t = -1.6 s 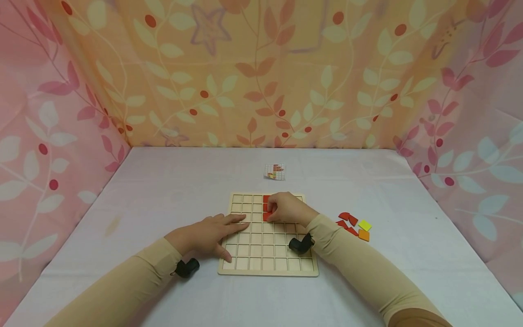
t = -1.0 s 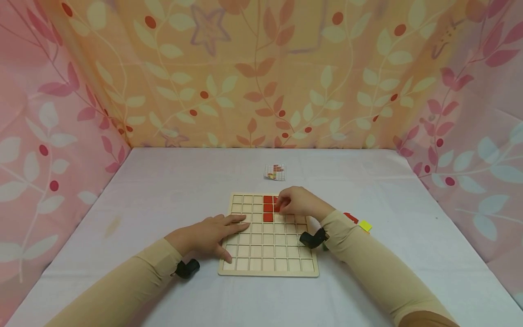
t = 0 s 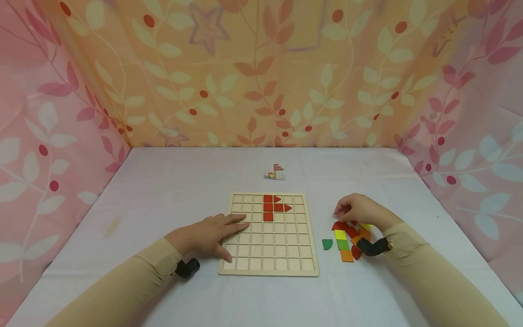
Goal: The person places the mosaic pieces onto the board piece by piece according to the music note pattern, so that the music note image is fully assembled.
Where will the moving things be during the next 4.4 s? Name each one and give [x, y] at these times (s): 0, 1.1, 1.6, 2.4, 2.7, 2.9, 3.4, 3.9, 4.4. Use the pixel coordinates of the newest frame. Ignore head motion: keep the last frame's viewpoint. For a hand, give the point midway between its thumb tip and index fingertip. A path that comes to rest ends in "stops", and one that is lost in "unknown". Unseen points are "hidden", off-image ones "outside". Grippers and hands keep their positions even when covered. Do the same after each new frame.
red square tile: [342, 224] [343, 224] [330, 216] [287, 212] [279, 214] stops
right hand: [337, 219] [342, 225] [329, 215] [287, 210] [281, 212] [280, 214] [280, 215] [281, 214] [305, 206]

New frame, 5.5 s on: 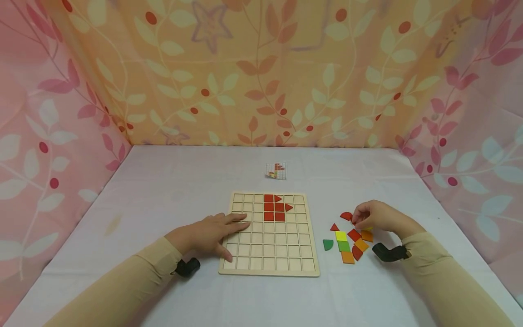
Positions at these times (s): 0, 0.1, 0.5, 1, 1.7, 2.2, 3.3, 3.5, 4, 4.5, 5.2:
red square tile: [355, 235] [355, 235] [352, 236] [352, 237] [354, 234] [334, 213] [291, 214] stops
right hand: [354, 227] [353, 231] [354, 236] [353, 237] [354, 234] [335, 213] [293, 212] [292, 214] [292, 216] [295, 214] [327, 205]

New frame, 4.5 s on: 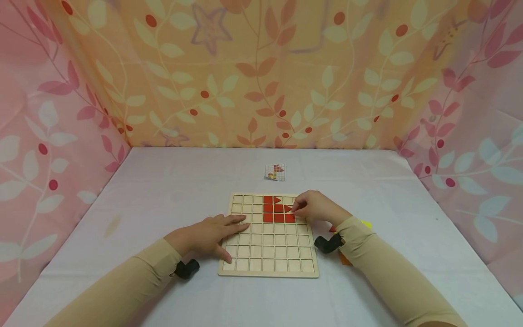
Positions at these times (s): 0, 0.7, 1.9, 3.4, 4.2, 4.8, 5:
red triangle tile: [333, 229] [333, 229] [333, 229] [333, 224] [320, 217] [302, 219] [301, 219]
red quarter-circle tile: [343, 216] [343, 216] [341, 218] [344, 229] stops
right hand: [294, 215] [326, 206] [340, 218] [334, 225] [320, 216] [300, 218] [300, 220]

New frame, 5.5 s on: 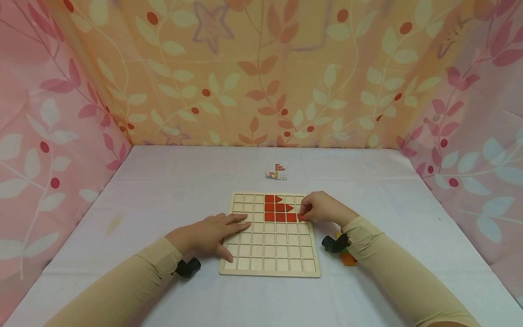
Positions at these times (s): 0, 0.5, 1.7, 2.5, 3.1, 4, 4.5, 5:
orange square tile: [367, 234] [367, 234] [367, 234] [366, 237] [343, 221] [285, 217] [271, 225] [270, 227]
right hand: [302, 220] [303, 219] [353, 223] [367, 239] [343, 221] [285, 215] [271, 223] [270, 227]

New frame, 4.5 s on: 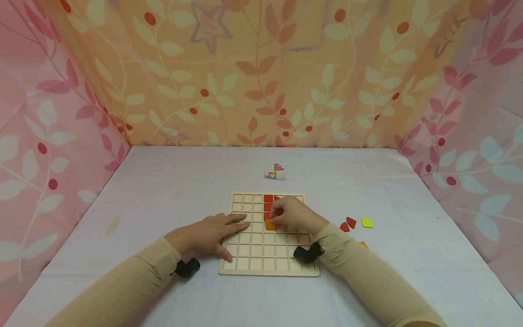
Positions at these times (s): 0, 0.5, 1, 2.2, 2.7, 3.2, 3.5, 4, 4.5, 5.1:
right hand: [270, 223] [270, 226] [277, 223] [336, 228] [346, 248] [346, 251] [346, 251] [347, 252] [351, 251] [351, 250]

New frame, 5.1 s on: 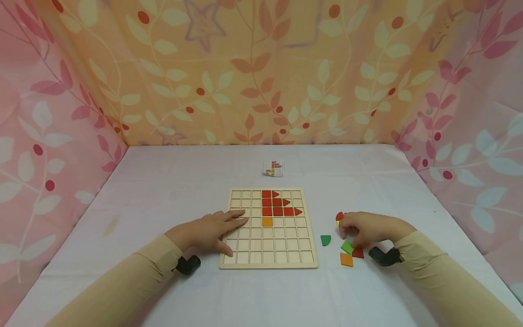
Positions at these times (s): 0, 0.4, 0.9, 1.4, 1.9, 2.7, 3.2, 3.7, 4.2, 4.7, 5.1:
light green square tile: [347, 247] [345, 243] [340, 237] [303, 223] [276, 225] [267, 232] stops
right hand: [348, 245] [346, 245] [340, 235] [304, 222] [276, 224] [267, 232] [270, 231] [301, 219] [339, 222] [360, 240] [362, 244]

